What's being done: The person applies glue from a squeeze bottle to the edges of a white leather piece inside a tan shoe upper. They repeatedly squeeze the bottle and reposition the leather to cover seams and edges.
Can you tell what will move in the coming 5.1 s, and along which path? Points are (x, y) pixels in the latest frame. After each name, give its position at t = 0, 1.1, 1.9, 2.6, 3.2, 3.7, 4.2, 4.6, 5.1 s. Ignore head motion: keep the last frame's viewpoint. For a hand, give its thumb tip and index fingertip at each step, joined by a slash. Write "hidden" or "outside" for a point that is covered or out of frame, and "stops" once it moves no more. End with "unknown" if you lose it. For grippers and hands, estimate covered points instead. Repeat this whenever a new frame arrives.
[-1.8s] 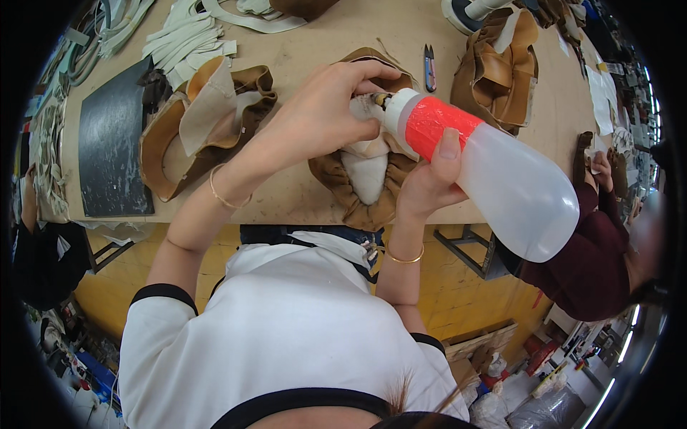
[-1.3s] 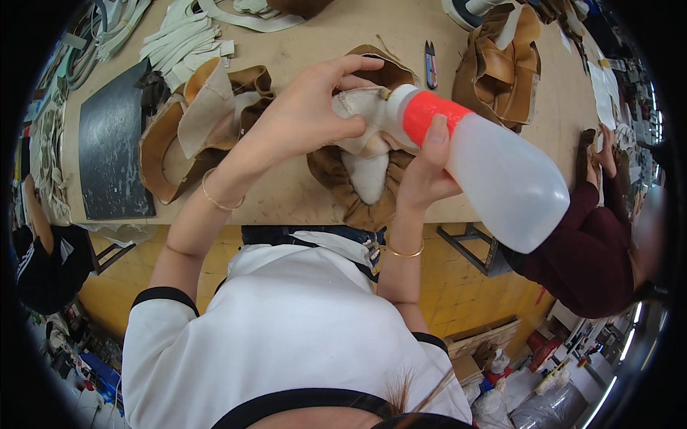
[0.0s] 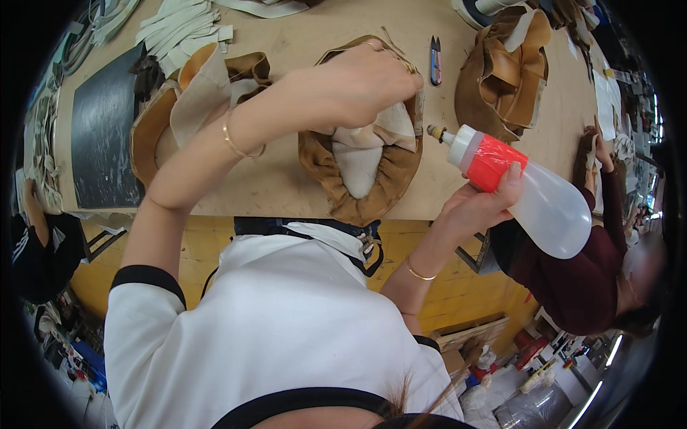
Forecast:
translucent glue squeeze bottle with red band: (518, 186) (483, 184) (497, 196) (452, 186) (474, 167) (474, 167) (480, 170) (480, 169) (490, 185)
left hand: (368, 100)/(408, 85) (373, 116)/(403, 116) (369, 137)/(397, 120) (390, 117)/(382, 104) (392, 117)/(381, 108) (386, 115)/(380, 109) (383, 116)/(377, 111) (380, 119)/(377, 117) (378, 119)/(373, 113)
right hand: (512, 163)/(525, 163) (447, 145)/(471, 148) (523, 204)/(500, 172) (467, 186)/(447, 162) (449, 135)/(467, 137) (451, 134)/(466, 138) (455, 138)/(471, 141) (454, 136)/(471, 141) (489, 169)/(492, 169)

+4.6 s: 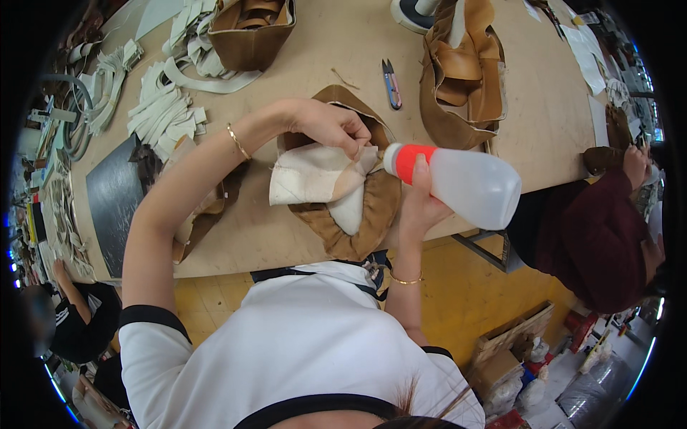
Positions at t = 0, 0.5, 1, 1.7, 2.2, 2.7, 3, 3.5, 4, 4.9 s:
translucent glue squeeze bottle with red band: (455, 180) (475, 191) (465, 184) (460, 176) (453, 170) (482, 169) (482, 164) (513, 197) (520, 218) (520, 209)
tan shoe upper with white lining: (339, 174) (342, 173) (340, 172) (338, 173) (338, 172) (331, 168) (347, 172) (344, 169) (333, 170) (346, 33)
left hand: (350, 159)/(347, 158) (349, 160)/(343, 155) (348, 161)/(345, 159) (352, 159)/(345, 157) (354, 161)/(346, 157) (370, 230)/(353, 193) (382, 238)/(361, 232) (365, 201)/(361, 187) (356, 107)/(357, 101) (353, 52)/(322, 48)
right hand: (419, 156)/(441, 154) (467, 176)/(476, 173) (436, 163)/(450, 162) (430, 155)/(445, 152) (426, 153)/(444, 148) (511, 164)/(470, 145) (511, 157)/(470, 140) (537, 200)/(507, 177) (540, 221)/(515, 201) (537, 209)/(512, 188)

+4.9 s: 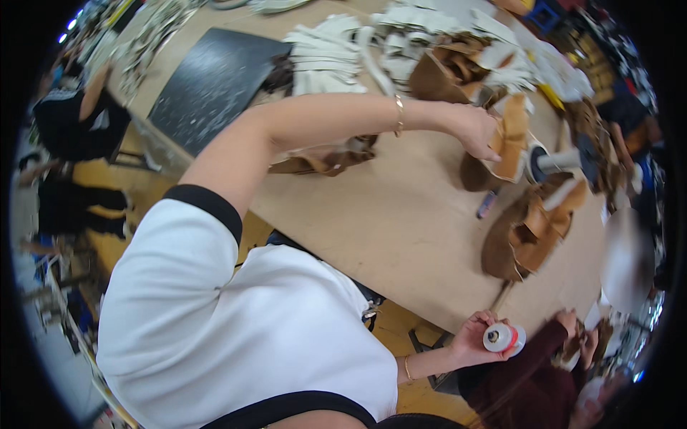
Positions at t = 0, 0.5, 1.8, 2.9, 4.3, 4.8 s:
translucent glue squeeze bottle with red band: (505, 339) (505, 288) (483, 279) (476, 272) (469, 277) (504, 274)
tan shoe upper with white lining: (325, 156) (325, 156) (411, 206) (415, 211) (412, 220) (417, 223)
left hand: (494, 161)/(474, 137) (321, 133)/(296, 97) (429, 209)/(413, 190) (431, 219)/(430, 214) (442, 234)/(443, 217) (446, 225)/(442, 209)
right hand: (515, 346)/(509, 322) (521, 294)/(504, 269) (500, 293)/(479, 260) (493, 283)/(477, 258) (478, 283)/(468, 260) (493, 247)/(510, 256)

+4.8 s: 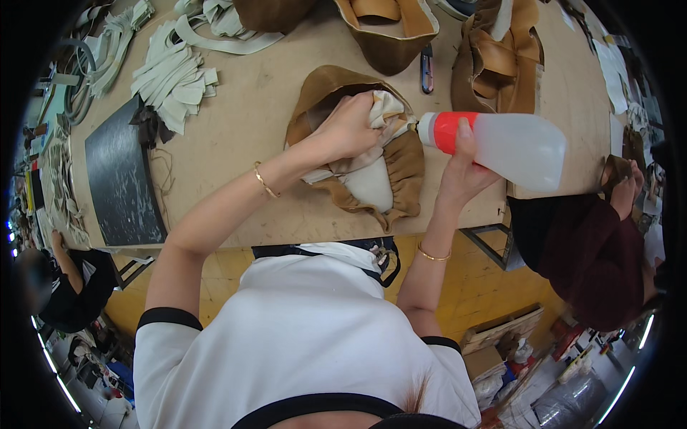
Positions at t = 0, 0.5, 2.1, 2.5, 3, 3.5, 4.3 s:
translucent glue squeeze bottle with red band: (494, 144) (472, 145) (471, 162) (461, 147) (463, 138) (461, 139) (469, 133)
tan shoe upper with white lining: (357, 148) (357, 152) (344, 159) (347, 152) (351, 151) stops
left hand: (392, 127)/(379, 112) (388, 135)/(389, 128) (380, 145)/(368, 126) (384, 134)/(370, 124) (390, 128)/(373, 124) (391, 127)/(373, 121) (385, 121)/(365, 111)
right hand: (460, 120)/(489, 118) (442, 131)/(466, 128) (472, 158)/(455, 142) (424, 132)/(451, 124) (431, 124)/(460, 118) (424, 122)/(455, 116) (437, 117)/(458, 112)

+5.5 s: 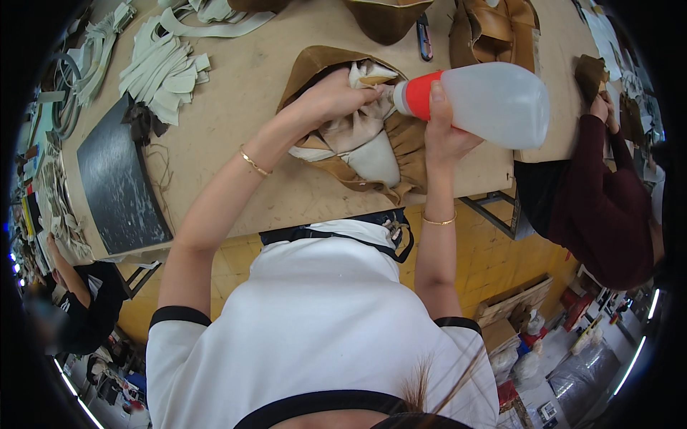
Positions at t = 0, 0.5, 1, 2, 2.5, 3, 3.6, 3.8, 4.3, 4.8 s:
translucent glue squeeze bottle with red band: (474, 102) (469, 103) (466, 105) (479, 134) (478, 116) (464, 105) (435, 100) (428, 100) (440, 96) (440, 95)
tan shoe upper with white lining: (354, 123) (352, 123) (354, 123) (354, 112) (355, 106) (358, 106) (351, 107) stops
left hand: (379, 92)/(380, 88) (381, 92)/(382, 87) (386, 89)/(385, 88) (380, 117)/(367, 81) (361, 95)/(362, 78) (364, 96)/(366, 81) (365, 97)/(365, 88) (365, 98)/(364, 85) (368, 98)/(365, 86) (370, 88)/(352, 83)
right hand: (431, 84)/(456, 80) (426, 88)/(453, 80) (423, 97)/(448, 87) (489, 129)/(475, 110) (438, 94)/(467, 91) (408, 91)/(441, 78) (393, 98)/(417, 86) (386, 101)/(409, 88) (393, 99)/(414, 81) (384, 95)/(409, 78)

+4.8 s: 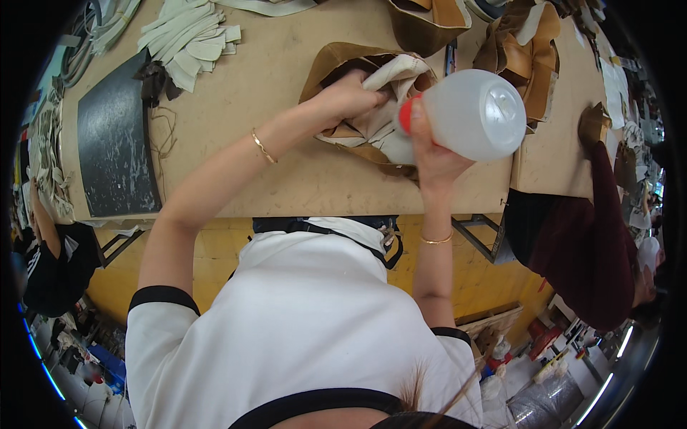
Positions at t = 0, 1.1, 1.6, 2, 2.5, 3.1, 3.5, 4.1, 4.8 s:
translucent glue squeeze bottle with red band: (464, 116) (490, 139) (437, 116) (451, 105) (443, 108) (447, 108) (459, 108) (463, 112) (452, 118)
tan shoe upper with white lining: (368, 110) (376, 82) (370, 84) (375, 81) (379, 78) (379, 78) (379, 79) (375, 77) (374, 79)
left hand: (392, 95)/(373, 88) (368, 94)/(374, 79) (380, 91)/(374, 81) (387, 92)/(373, 87) (387, 94)/(376, 83) (382, 94)/(375, 82) (387, 95)/(374, 82) (373, 99)/(351, 82) (380, 82)/(365, 84)
right hand: (413, 105)/(439, 94) (483, 123)/(486, 119) (398, 110)/(431, 98) (414, 93)/(440, 85) (404, 99)/(435, 87) (409, 97)/(436, 88) (423, 94)/(452, 87) (433, 97)/(453, 93) (419, 100)/(444, 94)

